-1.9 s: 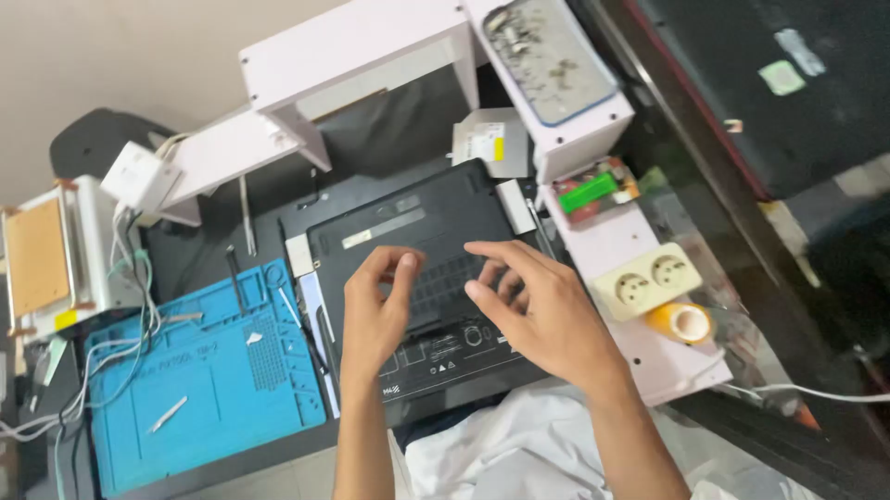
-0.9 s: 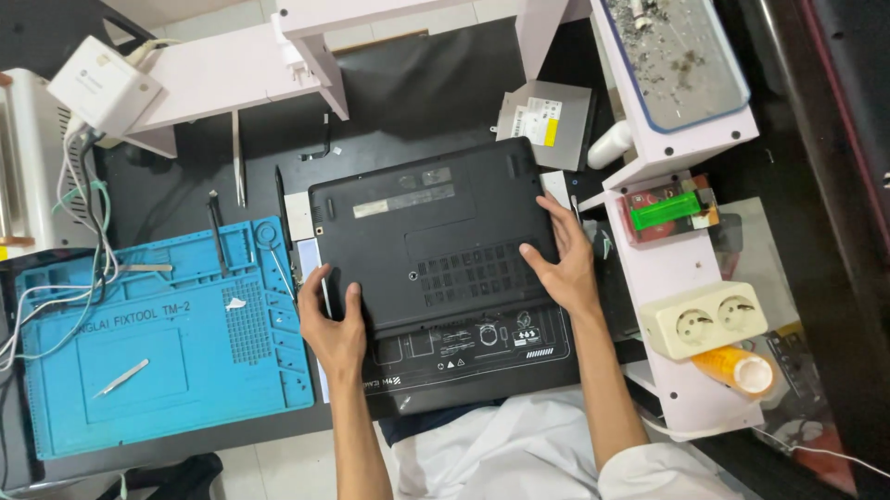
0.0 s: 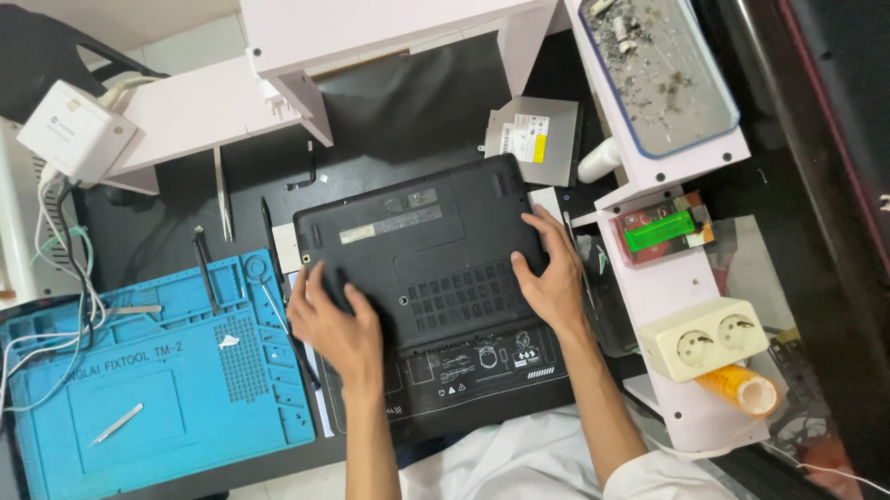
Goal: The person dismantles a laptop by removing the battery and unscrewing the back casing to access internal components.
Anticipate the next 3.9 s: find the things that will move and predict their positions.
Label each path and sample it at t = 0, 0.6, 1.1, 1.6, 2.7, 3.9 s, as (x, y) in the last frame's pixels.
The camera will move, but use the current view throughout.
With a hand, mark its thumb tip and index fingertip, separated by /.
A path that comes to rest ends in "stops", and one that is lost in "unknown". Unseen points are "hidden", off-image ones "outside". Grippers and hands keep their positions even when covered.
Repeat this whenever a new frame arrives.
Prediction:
black laptop: (420, 253) (409, 245) (413, 247) (422, 256) (426, 264) (436, 267)
silver optical drive: (533, 140) (532, 128) (532, 131) (530, 122) (452, 84) (459, 82)
left hand: (347, 284)/(320, 265) (504, 116)/(492, 101) (497, 111)/(493, 104) (495, 101)/(500, 92) (398, 68)/(405, 63) (326, 282)/(303, 257)
right hand: (516, 259)/(524, 217) (521, 197)/(572, 162) (526, 198)/(562, 165) (526, 206)/(548, 172) (488, 124)/(497, 111) (517, 229)/(533, 179)

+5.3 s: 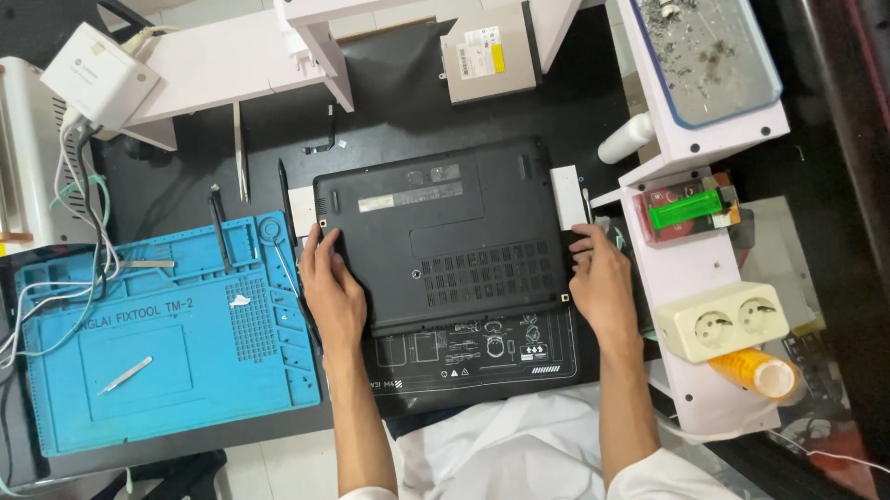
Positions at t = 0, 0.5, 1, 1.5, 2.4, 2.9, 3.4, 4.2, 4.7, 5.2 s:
black-handled screwdriver: (295, 287) (295, 287) (295, 287) (295, 287) (295, 287) (296, 293) (330, 263) (353, 239) (366, 258) (371, 256)
left hand: (337, 259)/(336, 233) (335, 258)/(334, 234) (334, 254)/(327, 232) (336, 257)/(319, 229) (342, 250)/(323, 226) (304, 300)/(287, 306) (322, 269)/(318, 266) (345, 247)/(340, 240) (351, 265)/(349, 264) (357, 262)/(356, 262)
right hand: (590, 260)/(580, 229) (572, 260)/(570, 252) (566, 222)/(564, 211) (527, 215)/(543, 168) (518, 214)/(529, 178) (437, 249)/(438, 199) (426, 267)/(429, 202) (426, 260)/(421, 219) (420, 270)/(414, 228) (420, 272)/(414, 229)

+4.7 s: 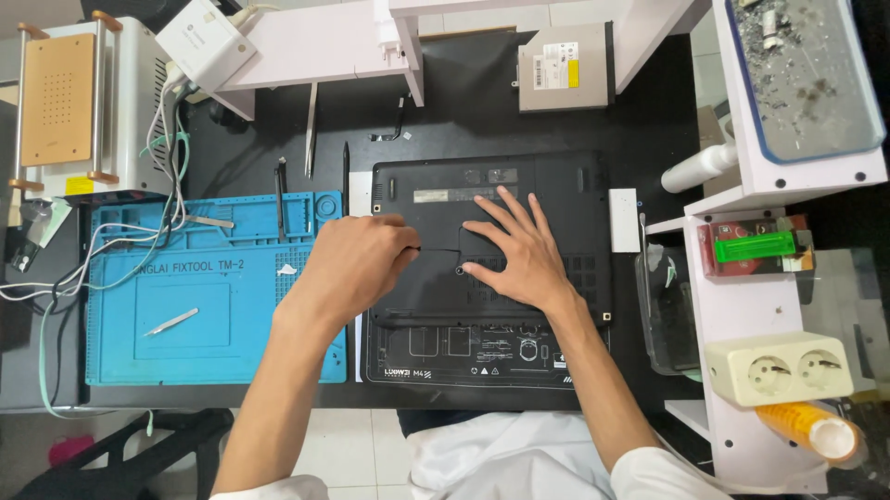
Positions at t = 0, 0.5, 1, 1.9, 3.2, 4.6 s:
black-handled screwdriver: (421, 250) (430, 249) hidden hidden hidden (441, 237)
left hand: (407, 254)/(405, 252) (413, 252)/(412, 252) (444, 246)/(443, 248) (458, 239)/(458, 230) (444, 249)/(451, 227) (416, 248)/(415, 246)
right hand: (465, 271)/(467, 229) (465, 273)/(466, 230) (464, 271)/(469, 229) (465, 271)/(469, 221) (468, 272)/(471, 230) (508, 221)/(502, 219)

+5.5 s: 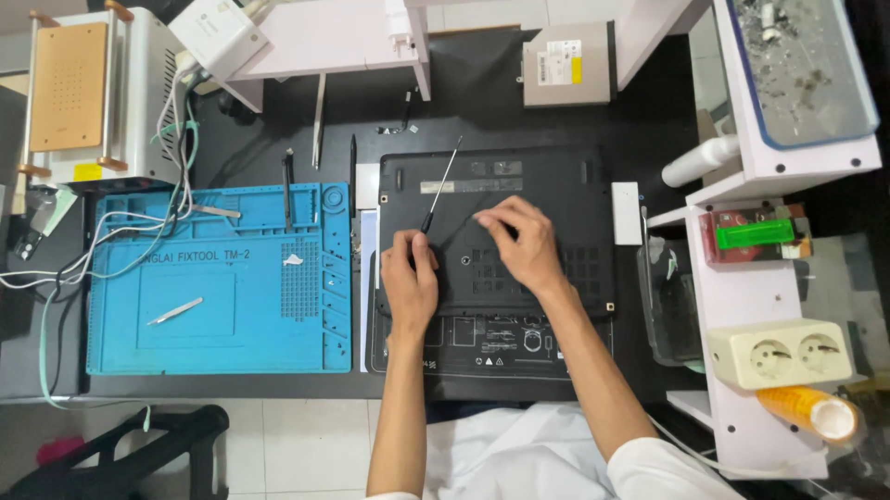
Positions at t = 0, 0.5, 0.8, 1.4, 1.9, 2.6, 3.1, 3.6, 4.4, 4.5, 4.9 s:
black-handled screwdriver: (430, 215) (324, 277) (327, 278) (405, 248) (432, 251) (487, 249) (512, 238) (525, 236) (545, 238) (562, 242) hidden
left hand: (423, 236)/(427, 243) (322, 303)/(333, 305) (325, 302)/(332, 304) (386, 268)/(381, 261) (410, 265)/(408, 253) (463, 257)/(462, 246) (491, 240)/(485, 240) (503, 238)/(502, 236) (503, 241)/(520, 233) (531, 243)/(539, 235) (547, 236)/(557, 223)
right hand: (485, 215)/(482, 213) (349, 269)/(332, 261) (345, 266)/(331, 259) (450, 266)/(445, 220) (520, 259)/(530, 213) (548, 270)/(570, 221) stops

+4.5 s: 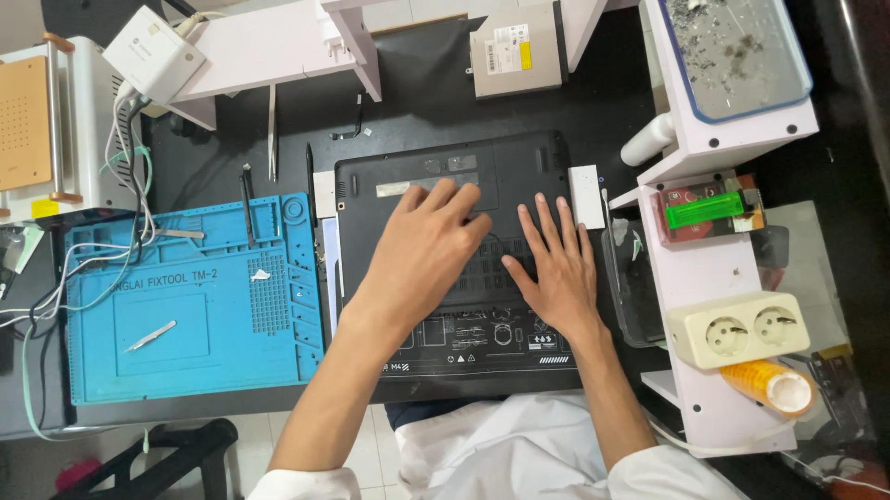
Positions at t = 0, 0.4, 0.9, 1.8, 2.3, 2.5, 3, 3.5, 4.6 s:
left hand: (463, 239)/(470, 231) (481, 230)/(490, 216) (496, 215)/(492, 218) (497, 213)/(495, 214) (499, 235)/(502, 223) (503, 228)/(509, 224) (489, 240)/(497, 215) (484, 226)/(488, 203) (484, 222)/(490, 205)

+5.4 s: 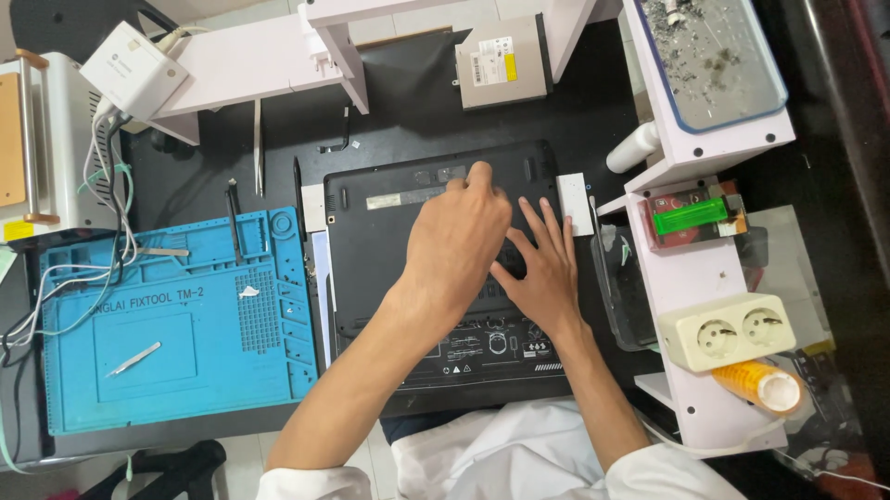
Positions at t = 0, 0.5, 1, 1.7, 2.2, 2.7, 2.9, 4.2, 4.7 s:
black-handled screwdriver: hidden hidden (366, 222) (273, 273) (342, 246) (503, 229) (523, 223) hidden hidden
left hand: (465, 242)/(478, 211) (436, 234)/(445, 215) (347, 235)/(339, 237) (274, 294)/(289, 300) (321, 267)/(323, 263) (486, 229)/(478, 224) (507, 226)/(495, 225) (579, 209)/(578, 212) (577, 219)/(580, 222)
right hand: (491, 266)/(502, 231) (487, 255)/(491, 239) (456, 235)/(455, 231) (320, 275)/(311, 269) (398, 276)/(388, 236) (533, 260)/(560, 220) (537, 260)/(565, 222) (542, 259)/(562, 230) (545, 261)/(568, 228)

